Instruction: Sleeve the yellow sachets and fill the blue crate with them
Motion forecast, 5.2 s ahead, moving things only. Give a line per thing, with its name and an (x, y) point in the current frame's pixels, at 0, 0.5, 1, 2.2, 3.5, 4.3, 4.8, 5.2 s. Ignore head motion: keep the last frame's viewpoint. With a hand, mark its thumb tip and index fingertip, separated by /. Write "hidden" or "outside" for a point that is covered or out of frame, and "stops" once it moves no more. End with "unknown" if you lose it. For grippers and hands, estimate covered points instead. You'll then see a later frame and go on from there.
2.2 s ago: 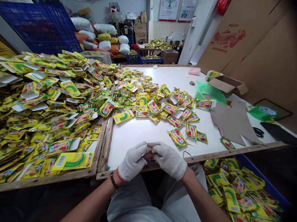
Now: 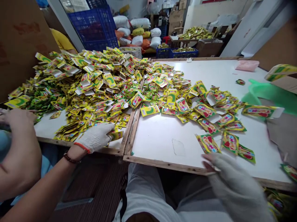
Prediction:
yellow sachet in printed sleeve: (116, 135) (175, 147) (184, 145) (175, 148) (170, 152) hidden hidden hidden
yellow sachet in printed sleeve: hidden hidden hidden hidden hidden hidden (169, 139) (177, 148)
left hand: (111, 136)/(116, 129) (167, 135)/(170, 143) (180, 143)/(175, 131) (171, 148)/(170, 139) (167, 146)/(170, 147) (123, 109)/(123, 103) (162, 141)/(165, 133) (171, 147)/(170, 140)

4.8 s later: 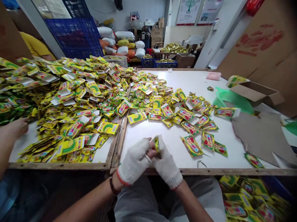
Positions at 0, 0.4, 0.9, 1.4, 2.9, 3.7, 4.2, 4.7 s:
yellow sachet in printed sleeve: (156, 145) (164, 152) (161, 155) (160, 157) hidden hidden hidden hidden
yellow sachet in printed sleeve: (108, 128) (108, 128) (108, 128) (108, 128) (117, 122) (161, 149) (158, 156) (157, 158)
left hand: (149, 148)/(151, 139) (158, 152)/(158, 146) (158, 153)/(157, 145) (157, 149)/(158, 141) (121, 130)/(122, 117) (157, 149)/(153, 143) (155, 151)/(157, 149) (156, 150)/(157, 152)
right hand: (152, 155)/(155, 137) (168, 154)/(169, 141) (167, 156)/(166, 148) (167, 150)/(165, 143) (207, 159)/(203, 146) (166, 153)/(168, 146) (166, 150)/(162, 149) (162, 150)/(158, 150)

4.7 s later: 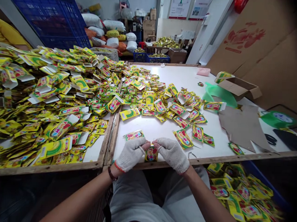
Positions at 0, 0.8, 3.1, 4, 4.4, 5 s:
yellow sachet in printed sleeve: (134, 136) (134, 136) (158, 145) (155, 150) (153, 149) (152, 153)
left hand: (149, 145)/(150, 147) (148, 151)/(150, 152) (150, 148)/(159, 139) (150, 148)/(150, 139) (150, 144)/(149, 134) (149, 150)/(152, 143)
right hand: (155, 145)/(152, 145) (161, 152)/(152, 147) (202, 154)/(203, 139) (163, 148)/(161, 140) (159, 145)/(158, 135) (161, 147)/(156, 141)

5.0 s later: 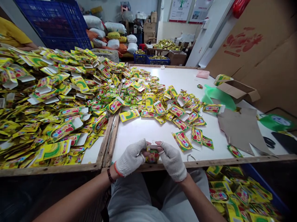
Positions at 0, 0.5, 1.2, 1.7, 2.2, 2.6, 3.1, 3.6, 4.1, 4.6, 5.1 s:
yellow sachet in printed sleeve: hidden hidden (104, 122) (104, 122) (100, 121) (146, 134) (151, 152) (149, 156) (148, 157) (168, 153) hidden
yellow sachet in printed sleeve: hidden hidden (100, 121) (100, 121) (96, 119) (140, 139) (146, 134) (146, 134) (146, 134) (146, 135) (156, 140)
left hand: (148, 152)/(151, 145) (151, 149)/(152, 150) (146, 158)/(151, 158) (147, 156)/(151, 151) (100, 125)/(97, 123) (139, 139)/(139, 133) (148, 147)/(149, 143) (145, 150)/(150, 145) (144, 156)/(151, 153) (148, 131)/(143, 134) (155, 138)/(153, 131)
right hand: (160, 149)/(155, 143) (156, 151)/(151, 147) (158, 160)/(151, 148) (158, 153)/(151, 146) (194, 149)/(192, 147) (149, 138)/(148, 132) (158, 148)/(155, 145) (156, 148)/(151, 145) (156, 152)/(150, 150) (177, 149)/(172, 146) (168, 143)/(170, 139)

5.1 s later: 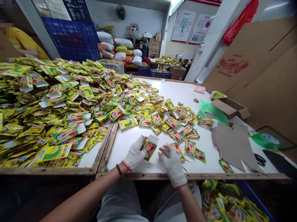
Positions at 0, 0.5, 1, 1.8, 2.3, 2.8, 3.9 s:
yellow sachet in printed sleeve: (150, 149) (146, 156) (145, 160) (138, 164) (140, 162) hidden hidden
yellow sachet in printed sleeve: (67, 134) (67, 134) (67, 134) (67, 134) (67, 134) (73, 128) (144, 159)
left hand: (150, 147)/(149, 140) (144, 156)/(143, 146) (142, 159)/(146, 155) (138, 154)/(140, 156) (132, 155)/(135, 149) (80, 129)/(78, 127) (141, 154)/(143, 146)
right hand: (161, 152)/(164, 148) (154, 156)/(154, 150) (152, 156)/(151, 154) (144, 155)/(141, 155) (151, 158)/(146, 153) (181, 159)/(180, 156) (150, 152)/(148, 145)

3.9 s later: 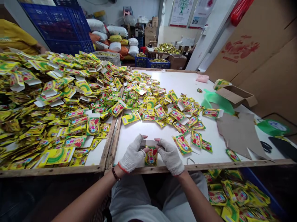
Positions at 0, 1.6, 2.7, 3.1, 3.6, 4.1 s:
yellow sachet in printed sleeve: (93, 125) (115, 126) (153, 158) (155, 158) hidden hidden
yellow sachet in printed sleeve: (58, 157) (58, 157) (58, 157) (58, 157) (58, 157) (63, 152)
left hand: (148, 149)/(149, 141) (116, 129)/(116, 124) (150, 151)/(152, 152) (150, 154)/(151, 157) (132, 153)/(136, 145) (57, 156)/(65, 144)
right hand: (157, 147)/(154, 140) (173, 149)/(172, 146) (158, 149)/(155, 149) (161, 151)/(156, 152) unknown

